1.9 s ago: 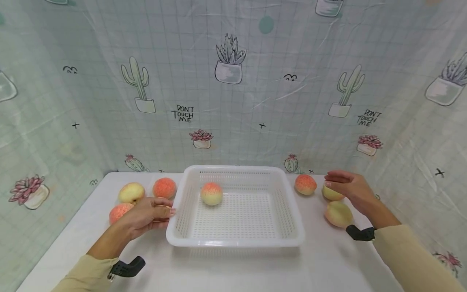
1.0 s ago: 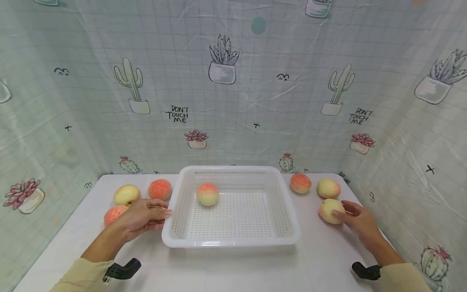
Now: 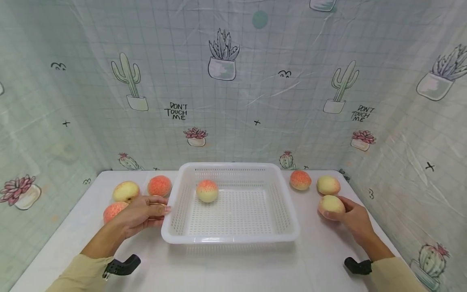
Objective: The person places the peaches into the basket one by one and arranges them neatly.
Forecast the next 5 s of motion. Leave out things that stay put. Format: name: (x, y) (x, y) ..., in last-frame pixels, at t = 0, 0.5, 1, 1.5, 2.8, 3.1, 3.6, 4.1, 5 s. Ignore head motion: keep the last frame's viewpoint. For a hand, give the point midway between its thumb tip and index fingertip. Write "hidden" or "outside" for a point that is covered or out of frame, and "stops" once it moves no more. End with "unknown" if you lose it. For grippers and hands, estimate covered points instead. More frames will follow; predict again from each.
pale yellow peach: (331, 208) (330, 206) (327, 204) (325, 203) (320, 197) (318, 196) (315, 194) (313, 191) (300, 183)
right hand: (331, 205) (329, 204) (326, 203) (322, 202) (317, 197) (316, 195) (312, 192) (309, 189) (297, 181)

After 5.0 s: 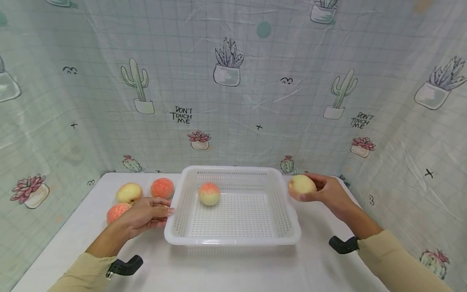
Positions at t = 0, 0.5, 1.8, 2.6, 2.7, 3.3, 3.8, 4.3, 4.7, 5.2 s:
pale yellow peach: (302, 188) (294, 186) (274, 183) (265, 181) (263, 180) (254, 179) (249, 178) (245, 179) (242, 179) (238, 181)
right hand: (299, 186) (291, 183) (271, 182) (261, 180) (259, 180) (249, 180) (243, 179) (239, 180) (236, 180) (233, 183)

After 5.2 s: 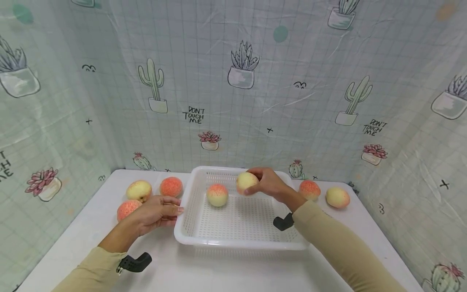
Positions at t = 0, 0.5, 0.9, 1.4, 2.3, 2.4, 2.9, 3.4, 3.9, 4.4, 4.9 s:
pale yellow peach: (247, 183) (244, 186) (243, 188) (241, 191) (239, 195) (239, 195) (236, 197) stops
right hand: (242, 184) (239, 187) (238, 189) (237, 191) (235, 195) (234, 195) (232, 197) (235, 197) (239, 194) (257, 181) (279, 172)

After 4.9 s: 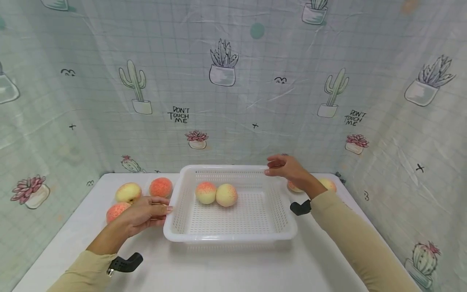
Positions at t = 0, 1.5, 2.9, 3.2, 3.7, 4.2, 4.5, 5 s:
red-orange peach: (295, 187) (296, 182) (294, 176) (295, 173) (292, 171) (284, 170) (280, 170) (278, 171)
right hand: (265, 167) (297, 178) (293, 175) (295, 172) (289, 170) (282, 170) (278, 169) (276, 170)

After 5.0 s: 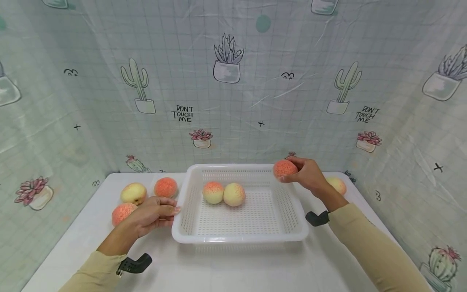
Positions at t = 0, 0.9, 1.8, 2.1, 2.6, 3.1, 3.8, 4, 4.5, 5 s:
red-orange peach: (285, 170) (276, 170) (267, 171) (265, 172) (263, 176) (259, 178) (258, 180) (257, 181) (257, 183) (256, 185)
right hand: (283, 169) (272, 170) (264, 170) (261, 172) (259, 175) (256, 177) (255, 180) (254, 181) stops

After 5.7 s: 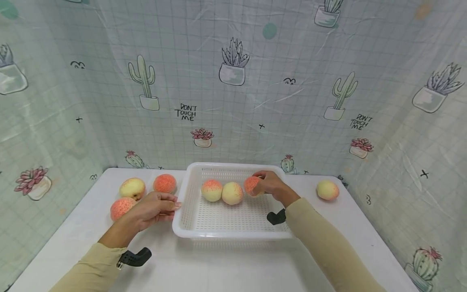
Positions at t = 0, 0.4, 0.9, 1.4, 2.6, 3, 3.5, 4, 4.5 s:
right hand: (251, 186) (250, 188) (250, 190) (250, 190) (255, 182) (262, 172) (276, 166) (297, 168) (318, 170)

